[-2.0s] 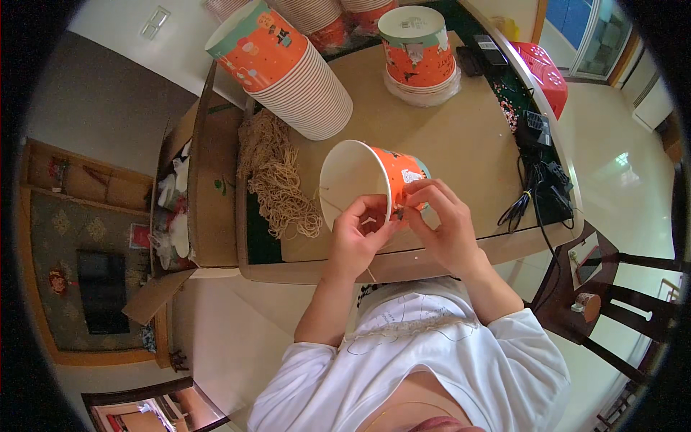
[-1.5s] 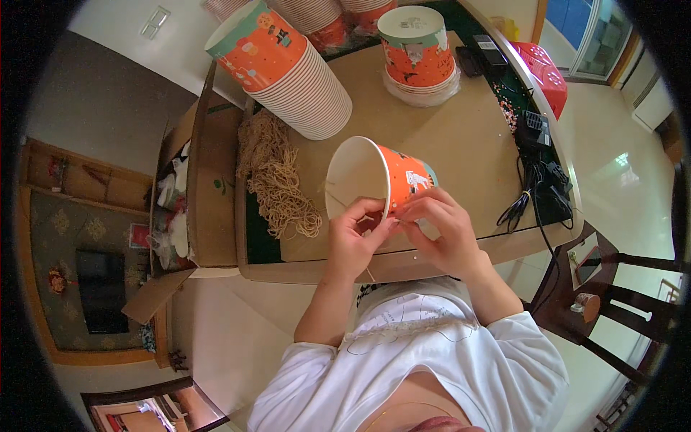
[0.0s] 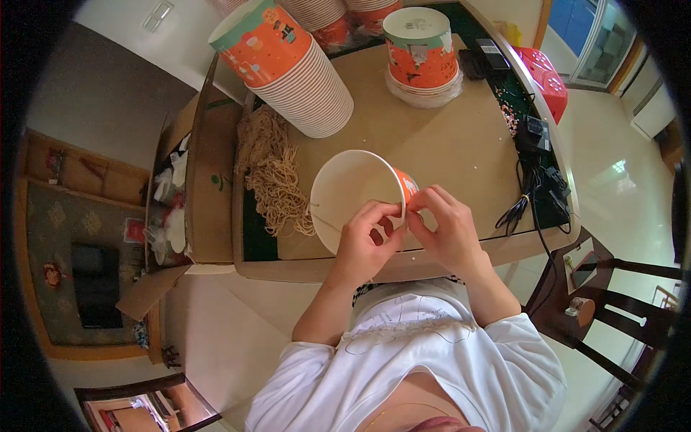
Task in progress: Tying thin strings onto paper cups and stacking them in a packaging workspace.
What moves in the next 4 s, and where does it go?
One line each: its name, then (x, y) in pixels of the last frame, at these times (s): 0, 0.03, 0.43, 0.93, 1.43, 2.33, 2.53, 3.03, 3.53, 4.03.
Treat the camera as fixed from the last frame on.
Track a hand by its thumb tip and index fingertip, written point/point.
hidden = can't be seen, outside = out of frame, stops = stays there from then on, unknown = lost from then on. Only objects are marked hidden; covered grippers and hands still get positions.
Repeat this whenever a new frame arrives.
orange printed paper cup: (364, 200) (364, 199) (363, 196) (365, 195) (361, 195) (360, 218) (359, 215) (371, 203) (362, 193) (362, 193)
thin beige string: (330, 225) (330, 223) (328, 214) (330, 214) (329, 212) (335, 243) (335, 242) (414, 204) (413, 216) (401, 227)
left hand: (400, 223)/(402, 211) (400, 224)/(401, 210) (397, 227)/(397, 209) (397, 227)/(399, 210) (397, 218)/(399, 209) (385, 200)/(383, 197) (390, 203)/(385, 193) (414, 224)/(406, 205) (403, 226)/(398, 193) (372, 221)/(372, 215)
right hand: (415, 215)/(415, 209) (415, 214)/(415, 208) (413, 213)/(416, 207) (413, 211)/(415, 207) (411, 215)/(412, 208) (419, 220)/(417, 215) (419, 216)/(419, 212) (448, 199)/(447, 199) (423, 214)/(418, 183) (434, 210)/(426, 190)

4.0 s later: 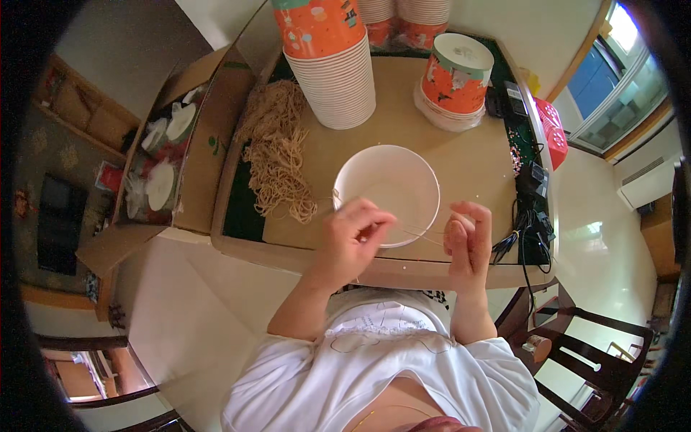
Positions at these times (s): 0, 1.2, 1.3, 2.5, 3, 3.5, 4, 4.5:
left hand: (388, 223)/(390, 217) (405, 234)/(417, 209) (415, 238)/(428, 212) (405, 230)/(398, 232) (403, 225)/(391, 238) (392, 211)/(383, 229) (406, 217)/(399, 229) (409, 225)/(405, 228)
right hand: (451, 225)/(448, 206) (426, 226)/(429, 223) (422, 226)/(425, 223) (409, 234)/(412, 231) (411, 233)/(411, 230) (421, 225)/(422, 222) (415, 233)/(416, 229) (417, 228)/(417, 225)

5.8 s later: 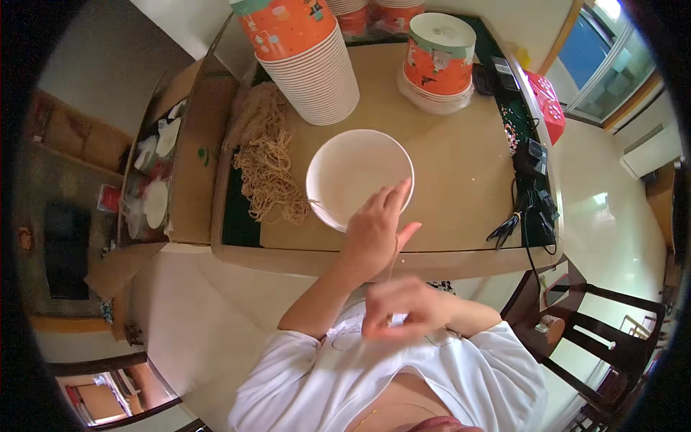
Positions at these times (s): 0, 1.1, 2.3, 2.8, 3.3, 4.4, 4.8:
orange printed paper cup: (360, 180) (354, 207) (353, 201) (349, 203) (350, 197) (353, 193) (358, 196)
thin beige string: (393, 265) (376, 238) (379, 231) (387, 220) (386, 196) (400, 188) (411, 192)
left hand: (412, 225)/(408, 181) (382, 238)/(379, 195) (383, 229)/(388, 204) (388, 213)/(390, 207) (389, 192)/(389, 190) (395, 196)/(392, 193) (397, 208)/(395, 193)
right hand: (375, 333)/(373, 336) (400, 202)/(406, 195) (400, 212)/(403, 206) (405, 216)/(408, 209) (399, 204)/(400, 193) (409, 185)/(407, 180) (423, 170)/(423, 168)

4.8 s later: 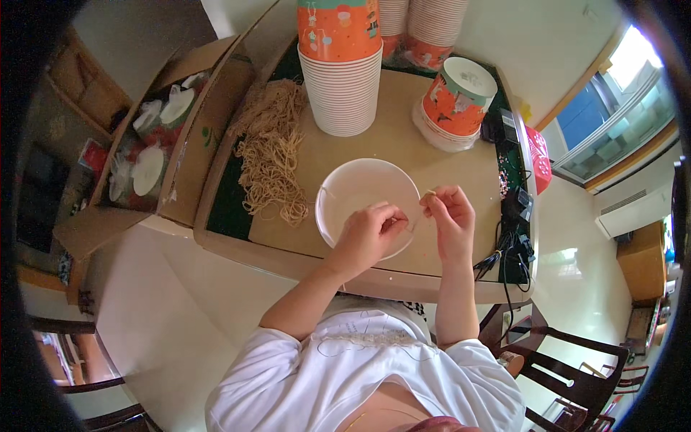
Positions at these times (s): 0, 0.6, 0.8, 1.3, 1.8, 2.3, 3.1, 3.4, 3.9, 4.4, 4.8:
orange printed paper cup: (367, 208) (362, 212) (363, 212) (360, 213) (354, 209) (350, 207) (355, 208) (350, 207) stops
thin beige string: (417, 214) (409, 202) (411, 212) (410, 215) (406, 207) (402, 205) (394, 212) stops
left hand: (400, 226)/(400, 212) (408, 218)/(404, 213) (403, 217)/(400, 212) (404, 233)/(400, 226) (403, 222)/(405, 216) (396, 218)/(396, 213) (390, 211)/(396, 217) (391, 210)/(394, 215) (389, 218)/(390, 217) stops
right hand: (432, 197)/(431, 195) (411, 195)/(411, 193) (410, 196)/(411, 193) (411, 195)/(410, 196) (408, 197)/(407, 198) (408, 200)/(408, 199) (398, 218)/(401, 213) (398, 221)/(400, 212) stops

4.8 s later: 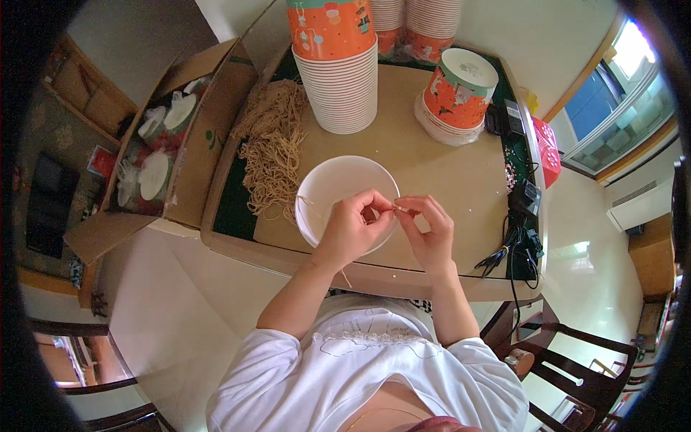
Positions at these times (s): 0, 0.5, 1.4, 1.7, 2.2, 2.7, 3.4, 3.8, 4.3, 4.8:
left hand: (390, 213)/(388, 213) (390, 212)/(384, 213) (386, 202)/(382, 207) (382, 199)/(386, 200) (386, 204)/(385, 205) (389, 205)/(387, 200) (379, 219)/(377, 215) (389, 217)/(392, 207) (381, 219)/(379, 215) (382, 220)/(382, 211)
right hand: (399, 214)/(400, 204) (399, 214)/(398, 205) (398, 215)/(397, 211) (401, 212)/(401, 208) (395, 214)/(400, 209) (398, 218)/(407, 200) (404, 219)/(413, 206) (399, 217)/(403, 212) stops

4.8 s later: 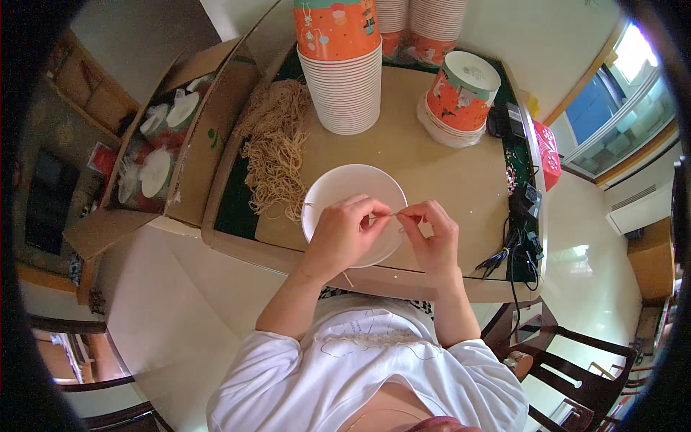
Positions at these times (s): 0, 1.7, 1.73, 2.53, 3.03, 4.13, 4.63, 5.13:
orange printed paper cup: (354, 215) (381, 216) (382, 217) (391, 216) (389, 219) (486, 44) (495, 31) (475, 33)
thin beige string: (391, 215) (353, 169) (354, 168) (331, 234) (341, 221) hidden (533, 64) (438, 56)
left hand: (385, 221)/(384, 212) (331, 167)/(333, 173) (331, 166)/(333, 171) (348, 189)/(355, 197) (352, 200)/(355, 220) (455, 31)/(456, 3) (468, 11)/outside (445, 38)/outside
right hand: (402, 218)/(406, 214) (420, 185)/(424, 183) (419, 182)/(424, 181) (422, 180)/(416, 188) (418, 192)/(413, 200) (511, 45)/(523, 25) (534, 12)/(517, 1) (509, 54)/(514, 8)

